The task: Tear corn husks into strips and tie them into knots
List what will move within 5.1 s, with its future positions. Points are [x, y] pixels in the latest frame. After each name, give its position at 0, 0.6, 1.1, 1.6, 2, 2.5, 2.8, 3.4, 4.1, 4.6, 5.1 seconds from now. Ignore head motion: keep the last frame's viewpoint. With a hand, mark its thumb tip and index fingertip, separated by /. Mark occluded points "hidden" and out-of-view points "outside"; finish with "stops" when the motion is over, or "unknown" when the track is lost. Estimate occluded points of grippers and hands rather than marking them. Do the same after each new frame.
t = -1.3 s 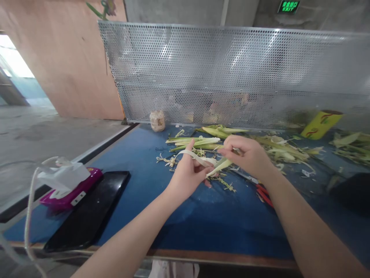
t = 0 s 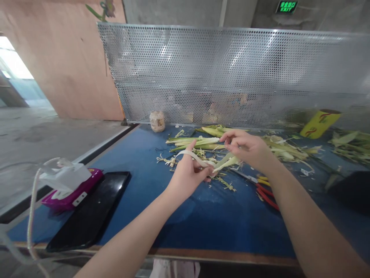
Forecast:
knotted pale green corn husk strips: [214, 166] [210, 166] [205, 165] [204, 162] [198, 150] [195, 148] [194, 150] [207, 155] [207, 153] [203, 153] [201, 153]
left hand: [214, 168]/[193, 141] [214, 170]/[195, 141] [211, 166]/[196, 143] [208, 162]/[194, 142] [198, 149]/[180, 135] [194, 145]/[179, 134] [189, 141]/[173, 131] [210, 158]/[189, 134] [202, 149]/[185, 127] [204, 148]/[178, 125] [199, 146]/[179, 130]
right hand: [225, 147]/[236, 157] [214, 157]/[226, 165] [208, 157]/[200, 152] [209, 160]/[203, 152] [198, 167]/[203, 175] [197, 174]/[200, 186] [211, 195]/[220, 212] [212, 166]/[209, 167] [206, 160]/[201, 150] [212, 150]/[211, 152] [217, 149]/[219, 158]

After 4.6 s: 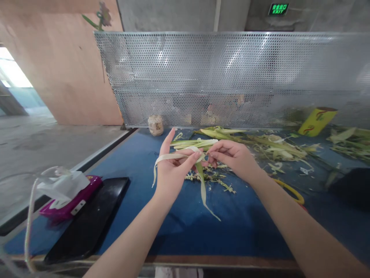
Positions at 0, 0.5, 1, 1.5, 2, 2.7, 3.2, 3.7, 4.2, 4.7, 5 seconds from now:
knotted pale green corn husk strips: [201, 157] [199, 157] [201, 157] [202, 157] [202, 158] [209, 155] [215, 148] [208, 154] [207, 161] [206, 161] [208, 164]
left hand: [202, 151]/[175, 129] [196, 150]/[176, 134] [197, 151]/[177, 135] [199, 153]/[180, 135] [198, 151]/[179, 136] [202, 154]/[181, 133] [214, 174]/[198, 150] [196, 151]/[197, 151] [204, 154]/[193, 136] [209, 159]/[191, 135] [211, 163]/[194, 137]
right hand: [210, 153]/[209, 155] [215, 152]/[217, 160] [220, 139]/[213, 152] [202, 164]/[215, 159] [203, 161]/[213, 158] [208, 151]/[229, 152] [217, 143]/[238, 148] [207, 157]/[224, 157] [204, 162]/[211, 160] [217, 145]/[213, 155] [218, 143]/[221, 158]

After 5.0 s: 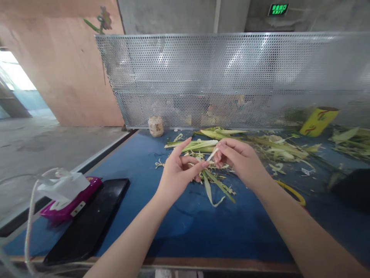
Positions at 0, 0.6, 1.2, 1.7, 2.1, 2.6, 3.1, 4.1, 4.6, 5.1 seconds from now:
knotted pale green corn husk strips: [206, 165] [206, 163] [197, 160] [196, 158] [195, 156] [199, 158] [202, 160] stops
left hand: [210, 164]/[193, 138] [208, 164]/[191, 139] [197, 152]/[182, 139] [194, 149]/[181, 141] [194, 148]/[181, 140] [195, 151]/[183, 142] [202, 154]/[187, 138] [206, 160]/[191, 137] [200, 155]/[175, 133] [204, 156]/[184, 131]
right hand: [216, 145]/[219, 159] [217, 141]/[219, 152] [205, 161]/[203, 167] [201, 161]/[207, 160] [199, 158]/[196, 174] [204, 160]/[203, 166] [207, 162]/[210, 167] [202, 166]/[197, 159] [202, 164]/[204, 178] [204, 153]/[197, 168]

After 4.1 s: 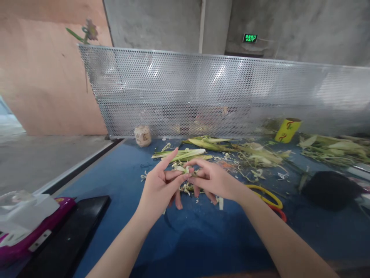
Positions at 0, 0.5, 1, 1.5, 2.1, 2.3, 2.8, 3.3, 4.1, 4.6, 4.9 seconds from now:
left hand: [191, 173]/[177, 149] [186, 167]/[161, 145] [190, 169]/[171, 143] [187, 171]/[170, 143] [189, 168]/[171, 144] [187, 168]/[169, 146] [178, 160]/[167, 147] [186, 169]/[164, 144] [194, 177]/[182, 160] [196, 181]/[186, 161] [189, 169]/[171, 153]
right hand: [188, 178]/[184, 171] [189, 176]/[191, 191] [190, 166]/[183, 181] [185, 172]/[181, 177] [186, 174]/[181, 178] [183, 176]/[182, 184] [188, 174]/[186, 182] [187, 178]/[186, 184] [192, 175]/[194, 178] [193, 175]/[194, 177] [190, 180]/[192, 180]

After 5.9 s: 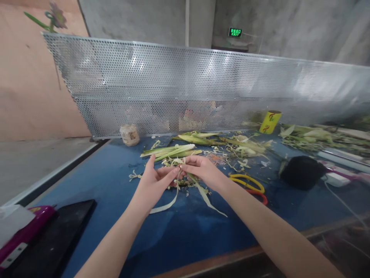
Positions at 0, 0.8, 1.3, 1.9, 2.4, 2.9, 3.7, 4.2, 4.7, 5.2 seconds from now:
knotted pale green corn husk strips: [180, 168] [181, 170] [181, 170] [178, 169] [174, 173] [180, 166] [176, 175] [180, 169] stops
left hand: [180, 170]/[154, 155] [182, 175]/[161, 155] [182, 174]/[162, 155] [170, 164]/[148, 154] [167, 167]/[129, 159] [157, 162]/[130, 135] [170, 167]/[152, 137] [181, 173]/[160, 144] [176, 173]/[163, 146] [186, 176]/[167, 149]
right hand: [180, 166]/[181, 169] [181, 168]/[182, 167] [182, 164]/[183, 169] [180, 169]/[177, 173] [178, 172]/[176, 178] [181, 163]/[179, 173] [175, 177]/[176, 187] [181, 164]/[180, 169] [182, 164]/[183, 170] [182, 163]/[179, 163]

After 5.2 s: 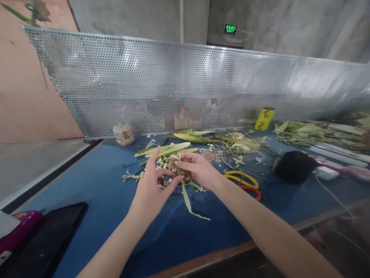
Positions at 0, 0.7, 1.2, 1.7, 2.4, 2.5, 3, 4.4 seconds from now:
knotted pale green corn husk strips: [176, 168] [178, 167] [177, 168] [175, 167] [176, 167] [176, 168] [172, 170] [164, 164]
left hand: [180, 175]/[160, 148] [180, 176]/[169, 157] [183, 180]/[170, 158] [170, 163]/[159, 151] [169, 167]/[158, 151] [169, 167]/[159, 150] [166, 167]/[157, 147] [160, 162]/[139, 144]
right hand: [175, 162]/[172, 161] [174, 166]/[171, 162] [175, 163]/[173, 165] [176, 159]/[172, 165] [176, 160]/[179, 166] [176, 160]/[179, 167] [172, 167]/[174, 171] [173, 170]/[173, 167]

